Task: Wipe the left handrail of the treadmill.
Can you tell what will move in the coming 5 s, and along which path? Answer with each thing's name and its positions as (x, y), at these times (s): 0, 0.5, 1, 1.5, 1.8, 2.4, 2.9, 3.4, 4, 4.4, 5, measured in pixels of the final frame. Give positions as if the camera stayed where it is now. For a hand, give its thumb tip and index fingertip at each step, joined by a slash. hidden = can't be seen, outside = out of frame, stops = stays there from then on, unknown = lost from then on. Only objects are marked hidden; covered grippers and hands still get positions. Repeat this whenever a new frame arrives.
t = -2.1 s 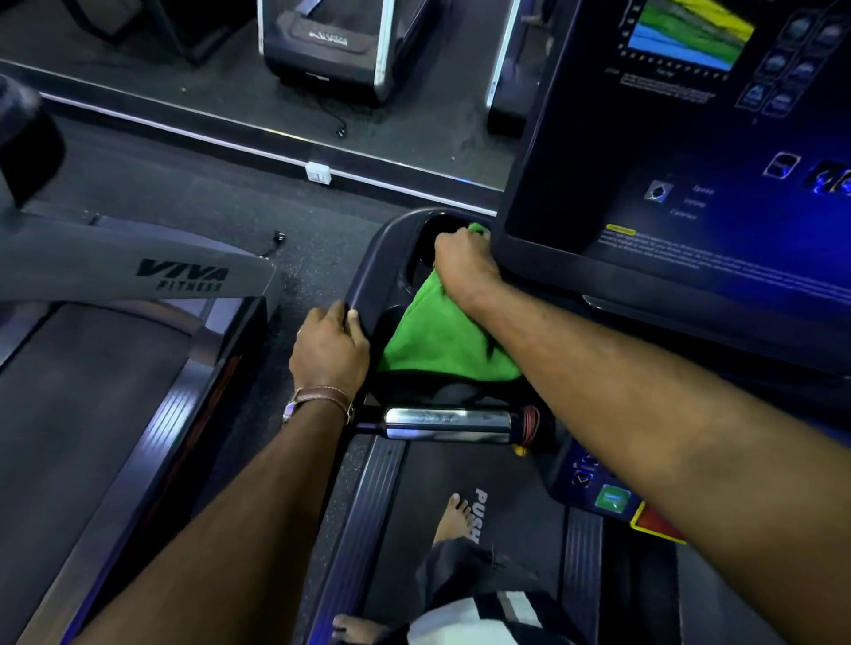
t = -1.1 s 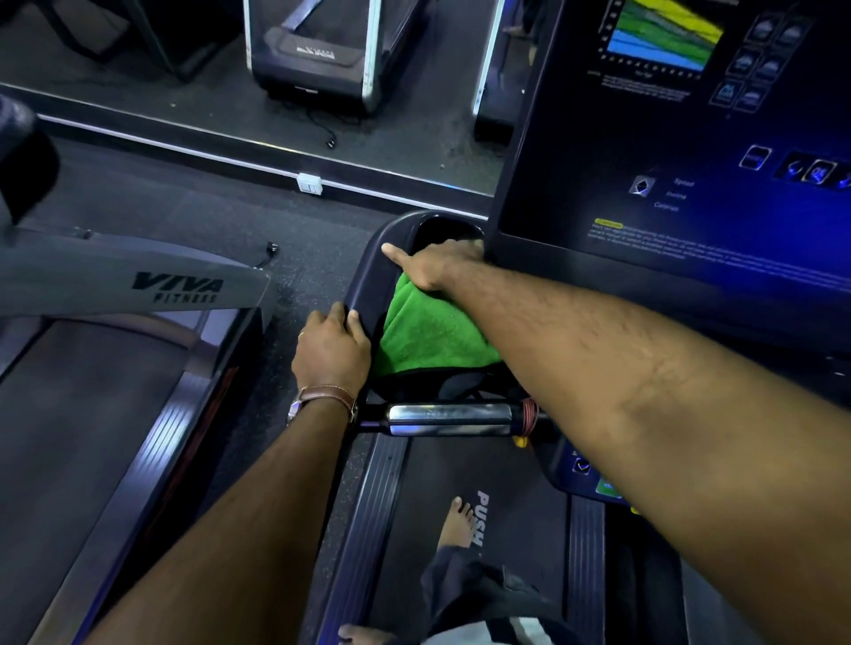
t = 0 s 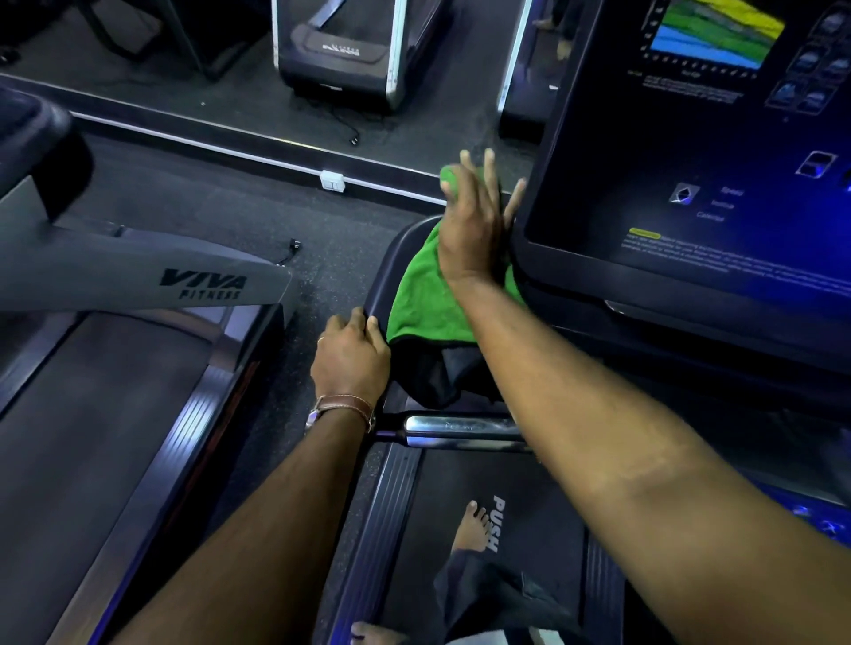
green and grey cleaning cloth: (439, 303) (443, 303) (446, 313) (451, 346) (401, 388) (363, 454) (354, 427) (372, 441) (344, 510) (368, 621) (360, 582)
left hand: (370, 319)/(364, 328) (370, 318)/(364, 320) (371, 319)/(364, 326) (360, 384)/(345, 386) (345, 451)/(326, 429) (307, 564)/(280, 525) (289, 606)/(248, 597) outside outside outside outside
right hand: (455, 188)/(457, 179) (438, 199)/(444, 211) (402, 246)/(395, 247) (374, 299)/(368, 294) (338, 357)/(342, 360) (330, 445)/(312, 442) (322, 445)/(311, 432) (288, 540)/(271, 521) (304, 639)/outside outside/(314, 559) (311, 509)/(312, 448)

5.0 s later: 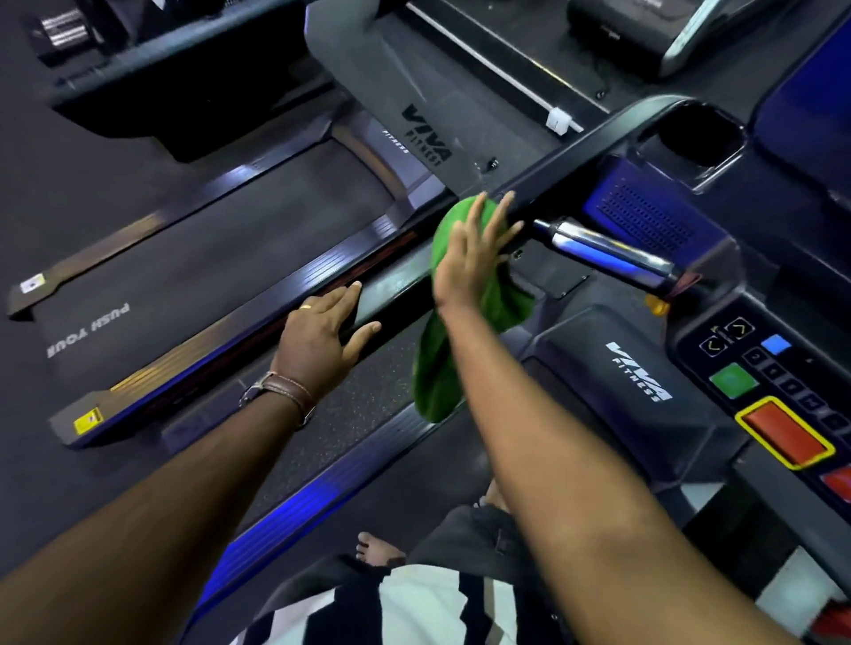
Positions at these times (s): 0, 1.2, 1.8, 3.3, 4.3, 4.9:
green and grey cleaning cloth: (465, 303) (446, 285) (388, 323) (276, 345) (262, 407) (271, 397)
left hand: (375, 323)/(354, 286) (354, 326)/(323, 309) (271, 353)/(261, 358) (104, 488)/(163, 418) (226, 443)/(173, 456) (226, 428)/(173, 435)
right hand: (474, 216)/(491, 191) (378, 258)/(402, 250) (340, 333)/(350, 312) (253, 419)/(190, 397) (156, 428)/(191, 438) (168, 417)/(201, 439)

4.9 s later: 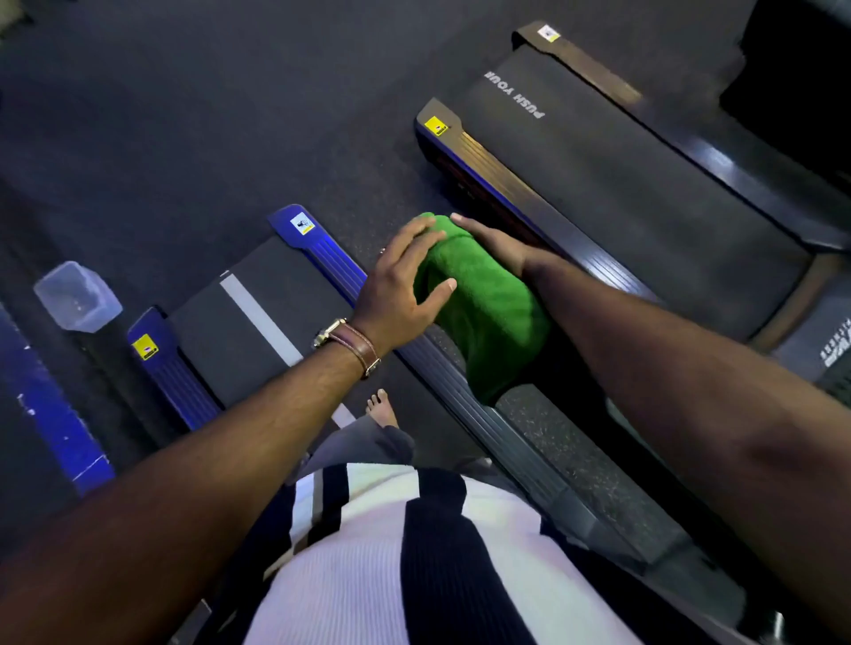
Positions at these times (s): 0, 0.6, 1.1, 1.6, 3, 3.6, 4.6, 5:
green and grey cleaning cloth: (481, 303) (513, 333) (542, 376) (575, 424) (671, 482) (549, 399) (559, 70) (654, 23)
left hand: (449, 278)/(438, 235) (442, 250)/(461, 237) (512, 276)/(519, 267) (575, 368)/(595, 335) (592, 437)/(651, 399) (495, 346)/(539, 313) (479, 50)/(505, 28) outside
right hand: (452, 222)/(436, 254) (459, 259)/(488, 258) unknown

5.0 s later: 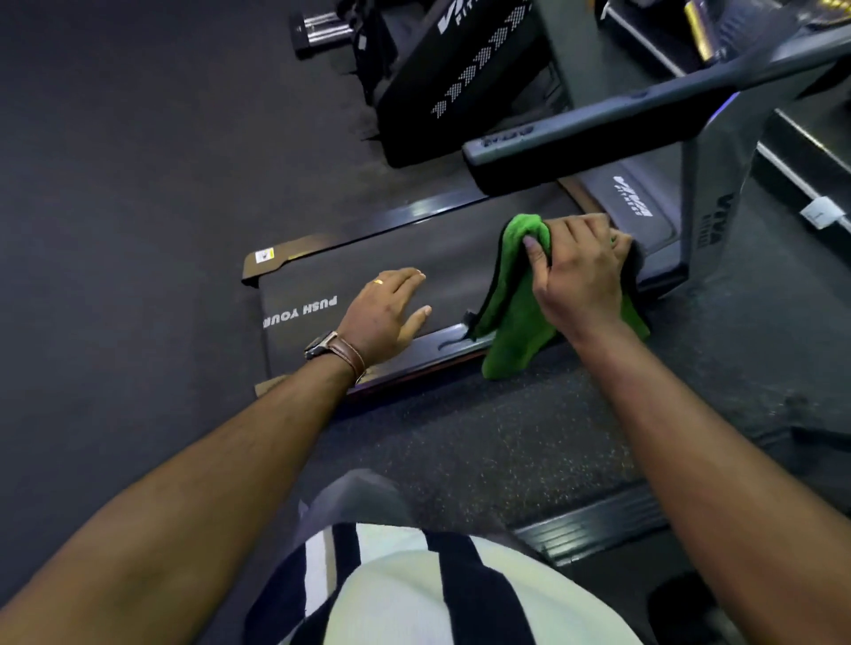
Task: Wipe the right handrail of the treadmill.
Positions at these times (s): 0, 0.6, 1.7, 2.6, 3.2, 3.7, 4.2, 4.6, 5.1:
green and grey cleaning cloth: (539, 295) (482, 108) (471, 162) (483, 136) (491, 136) (486, 147) (501, 126) (530, 139) (529, 146)
left hand: (426, 305)/(417, 275) (456, 89)/(464, 78) (560, 111)/(577, 118) (559, 104)/(575, 117) (558, 108)/(575, 121) (560, 107)/(577, 120) (570, 104)/(581, 117) (591, 100)/(601, 114) (629, 84)/(643, 92)
right hand: (533, 237)/(547, 235) (506, 82)/(517, 84) (524, 149)/(507, 167) (514, 120)/(517, 145) (507, 136)/(528, 131) (499, 144)/(530, 127) (546, 107)/(561, 128) (588, 111)/(571, 158) (605, 105)/(601, 147)

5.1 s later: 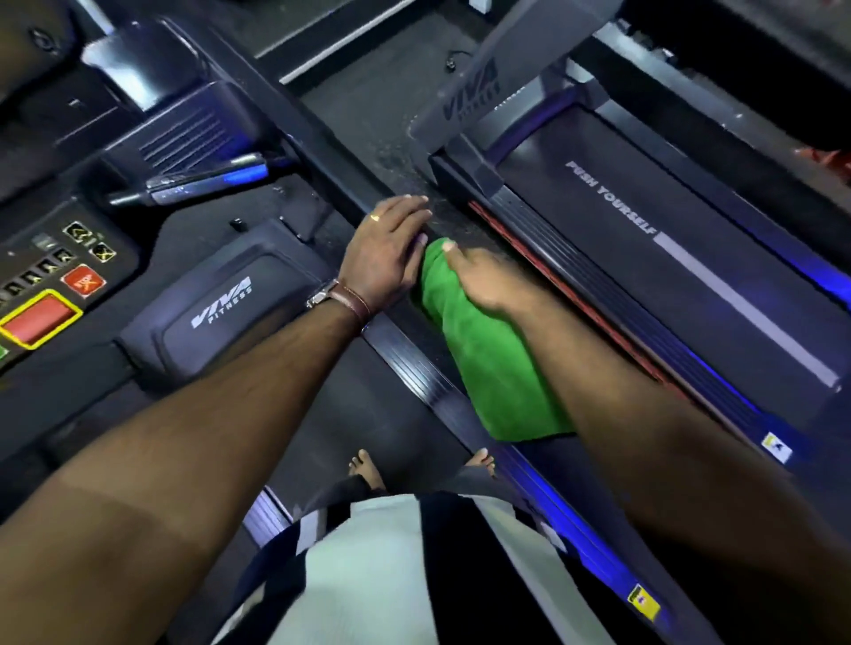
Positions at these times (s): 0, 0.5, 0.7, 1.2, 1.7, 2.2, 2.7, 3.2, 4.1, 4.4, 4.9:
green and grey cleaning cloth: (492, 348) (463, 321) (483, 326) (438, 305) (413, 270) (421, 272) (376, 251) (363, 238) (326, 175) (310, 161) (279, 141)
left hand: (417, 228)/(418, 213) (347, 216)/(360, 190) (343, 212)/(361, 190) (336, 186)/(351, 171) (339, 181)/(350, 172) (322, 160)/(329, 154) (318, 164)/(326, 155) (280, 158)/(285, 140) (220, 137)/(210, 121) (217, 139)/(205, 120) (183, 116)/(162, 84)
right hand: (444, 256)/(463, 260) (413, 252)/(414, 216) (428, 285)/(441, 230) (402, 233)/(429, 226) (390, 194)/(428, 222) (356, 225)/(394, 187) (331, 181)/(375, 165) (327, 158)/(353, 143) (262, 138)/(245, 112) (242, 105)/(220, 60) (208, 81)/(195, 37)

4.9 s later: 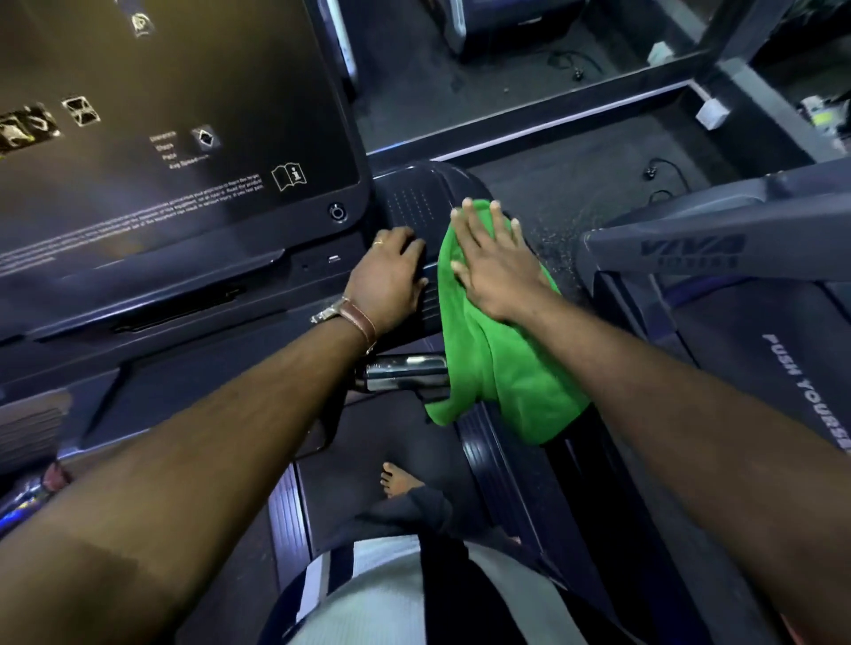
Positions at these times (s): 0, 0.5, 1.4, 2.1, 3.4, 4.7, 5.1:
green and grey cleaning cloth: (503, 332) (469, 293) (464, 321) (491, 388) (416, 391) (427, 391) (423, 401)
left hand: (421, 283)/(415, 246) (412, 273)/(411, 258) (357, 340)/(348, 318) (346, 354)/(347, 348) (336, 337)/(346, 327) (329, 354)/(349, 338) (344, 374)/(346, 361)
right hand: (459, 256)/(465, 209) (407, 209)/(402, 181) (420, 312)/(374, 313) (442, 375)/(420, 356) (409, 384)/(417, 337) (427, 343)/(447, 355) (398, 382)/(381, 348)

